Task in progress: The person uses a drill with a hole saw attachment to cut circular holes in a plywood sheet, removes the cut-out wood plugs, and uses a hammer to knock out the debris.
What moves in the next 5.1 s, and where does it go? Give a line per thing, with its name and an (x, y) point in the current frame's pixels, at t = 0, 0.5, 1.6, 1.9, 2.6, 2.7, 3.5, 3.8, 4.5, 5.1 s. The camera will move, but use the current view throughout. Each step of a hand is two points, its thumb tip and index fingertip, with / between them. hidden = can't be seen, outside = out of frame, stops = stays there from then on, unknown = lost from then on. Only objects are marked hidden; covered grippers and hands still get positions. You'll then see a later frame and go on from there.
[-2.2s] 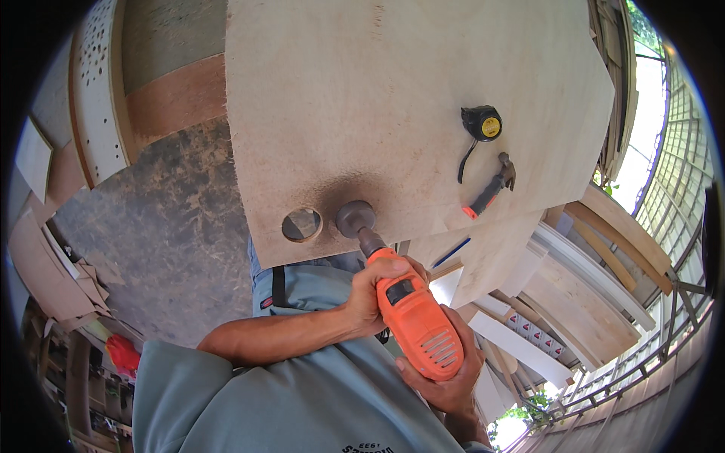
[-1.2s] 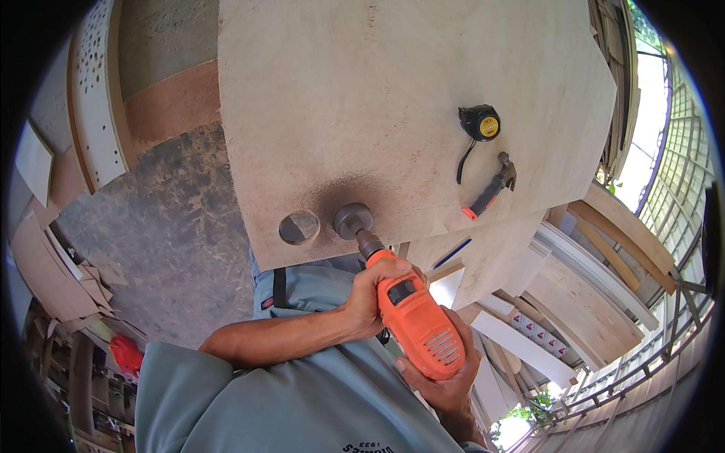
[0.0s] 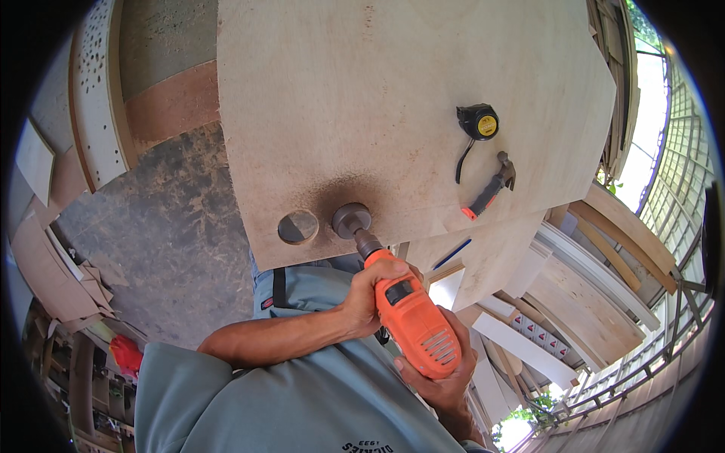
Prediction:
orange drill with hole saw: (406, 308) (405, 309) (413, 304) (409, 307) (402, 311) (402, 310) (436, 334) (444, 325) (453, 234) (420, 169)
left hand: (400, 266)/(420, 289) (397, 267)/(420, 285) (397, 253)/(424, 271) (403, 252)/(421, 279) (395, 255)/(419, 279) (398, 249)/(418, 274) (440, 301)/(447, 307) (453, 303)/(449, 295) (334, 264)/(331, 240) (212, 276)/(195, 256)
right hand: (398, 361)/(442, 307) (397, 361)/(439, 307) (410, 362)/(449, 294) (403, 375)/(448, 305) (408, 370)/(438, 311) (412, 364)/(444, 305) (427, 385)/(454, 343) (425, 348)/(446, 328) (455, 227)/(444, 202) (424, 163)/(417, 152)

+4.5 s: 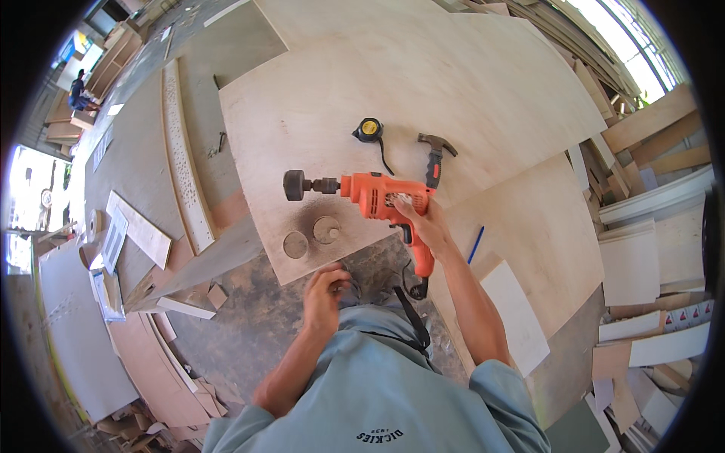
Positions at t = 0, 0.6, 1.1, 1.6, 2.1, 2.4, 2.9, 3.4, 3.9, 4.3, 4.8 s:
orange drill with hole saw: (383, 198) (349, 180) stops
claw hammer with black and orange handle: (435, 160) (435, 160) (435, 160) (435, 160) (435, 160) (435, 157) (434, 165) (388, 179) (327, 171) (317, 175) (316, 175)
long steel nail: hidden (282, 344) (266, 323) hidden hidden hidden (303, 177) (306, 181) (299, 184) (294, 189) (291, 190)
left hand: (335, 274)/(336, 263) (285, 341)/(274, 331) (269, 320)/(258, 317) (227, 250)/(221, 243) (281, 170)/(283, 163) (290, 176)/(293, 169) (302, 184)/(304, 177) (300, 186)/(306, 179) (294, 187)/(300, 182) (290, 187)/(296, 182) (286, 189)/(291, 187)
right hand: (399, 201)/(401, 198) (359, 179)/(374, 184) (361, 181)/(388, 164) (419, 213)/(434, 198) (443, 212)/(454, 204) (429, 176)/(451, 176) (437, 172)/(436, 177) (397, 186)/(395, 193) (326, 179)/(334, 184) (319, 181)/(328, 187) (316, 184)/(327, 188)

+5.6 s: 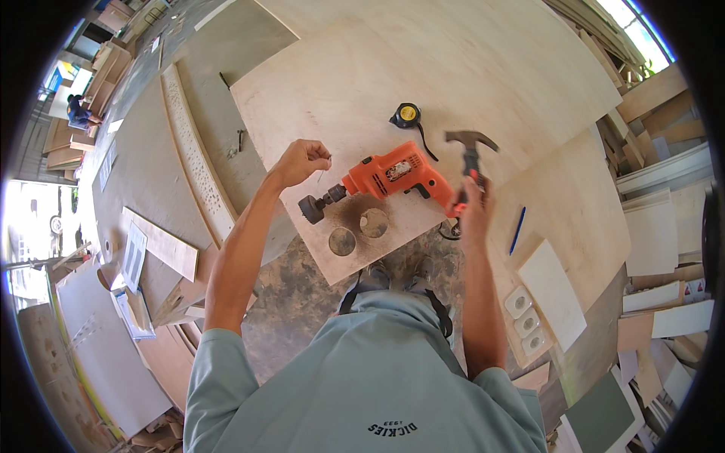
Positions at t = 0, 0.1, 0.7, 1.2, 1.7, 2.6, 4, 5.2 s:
claw hammer with black and orange handle: (471, 164) (493, 172) (501, 172) stops
long steel nail: (323, 171) (316, 161) (265, 181) (244, 215) (254, 202) (272, 189) (308, 187) (318, 200)
left hand: (328, 165)/(327, 162) (321, 154)/(320, 152) (271, 180)/(270, 177) (240, 205)/(241, 203) (252, 195)/(253, 191) (273, 181)/(273, 177) (312, 179)/(312, 173) (320, 198)/(322, 191)
right hand: (469, 176)/(466, 178) (492, 182)/(487, 187) (433, 170)/(446, 150) (348, 191)/(340, 186) (346, 199)/(340, 190) (333, 205)/(336, 199) (333, 210)/(333, 201) (497, 190)/(510, 189)

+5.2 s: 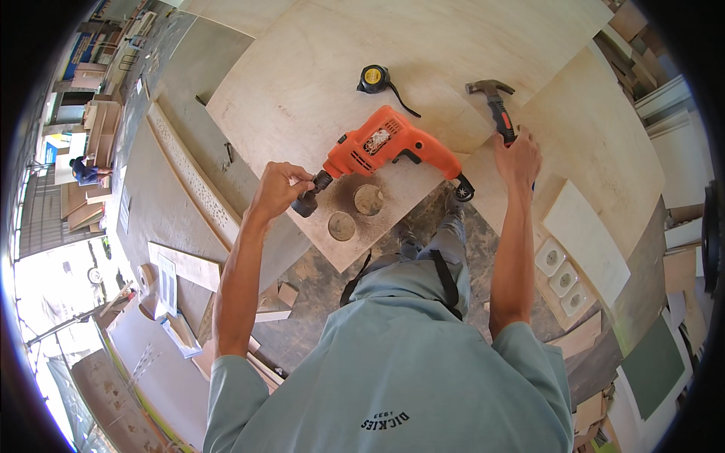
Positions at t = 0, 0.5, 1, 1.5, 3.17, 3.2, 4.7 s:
orange drill with hole saw: (372, 145) (372, 145) (372, 145) (372, 145) (372, 145) (372, 145) (387, 141)
claw hammer with black and orange handle: (500, 113) (511, 102) (360, 168) (357, 170) (483, 102) (483, 100) (481, 107)
long steel nail: (309, 188) (311, 188) (312, 188) (310, 190) (271, 226) (274, 230) hidden
left hand: (310, 186)/(311, 179) (312, 187)/(312, 179) (312, 185)/(312, 178) (310, 190)/(310, 182) (284, 233)/(276, 216) (291, 234)/(280, 215) (309, 268)/(306, 261)
right hand: (502, 133)/(517, 129) (500, 111)/(505, 127) (351, 194)/(365, 178) (348, 196)/(361, 178) (490, 107)/(502, 107) (490, 106)/(502, 103) (414, 163)/(405, 120)

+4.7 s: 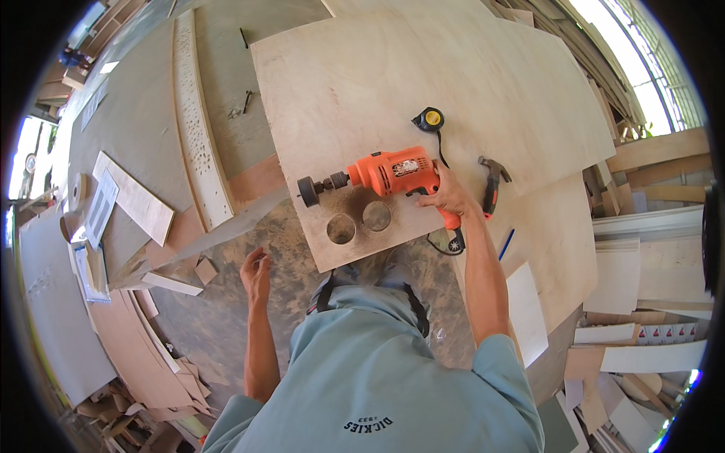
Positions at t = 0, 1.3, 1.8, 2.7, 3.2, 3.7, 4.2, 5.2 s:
orange drill with hole saw: (397, 173) (491, 232) (458, 254) (443, 279) (447, 287) (497, 274) (501, 300) (498, 265)
left hand: (262, 258)/(259, 250) (529, 194)/(528, 197) (525, 209)/(516, 222) (514, 249)/(502, 262) (507, 255)/(496, 270) (505, 239)/(509, 238) (480, 259)/(492, 263) (470, 235)/(483, 234)
right hand: (415, 202)/(422, 164) (498, 272)/(522, 267) (464, 295)/(485, 273) (451, 305)/(454, 288) (456, 314)/(467, 295) (502, 323)/(533, 288) (505, 336)/(526, 308) (518, 306)/(535, 278)

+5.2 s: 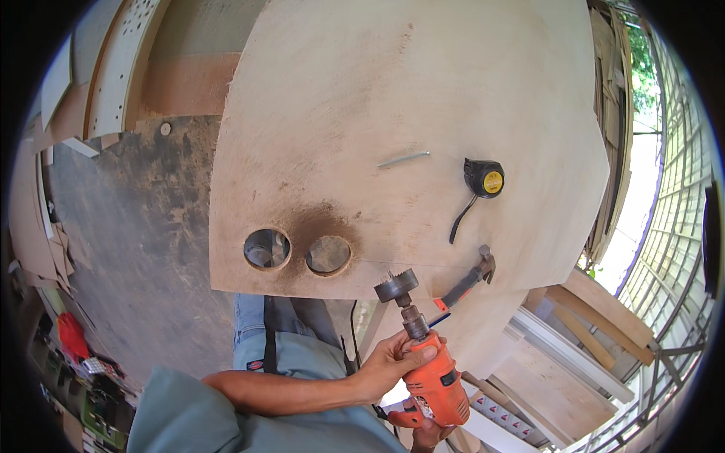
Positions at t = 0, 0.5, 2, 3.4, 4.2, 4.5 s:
left hand: (432, 351)/(439, 338) (435, 349)/(444, 333) (405, 347)/(454, 346) (439, 325)/(456, 335) (432, 325)/(458, 345) (429, 323)/(457, 344)
right hand: (425, 421)/(449, 388) (433, 421)/(459, 387) (417, 377)/(446, 347) (423, 445)/(478, 390) (415, 449)/(471, 391) outside/(463, 399)

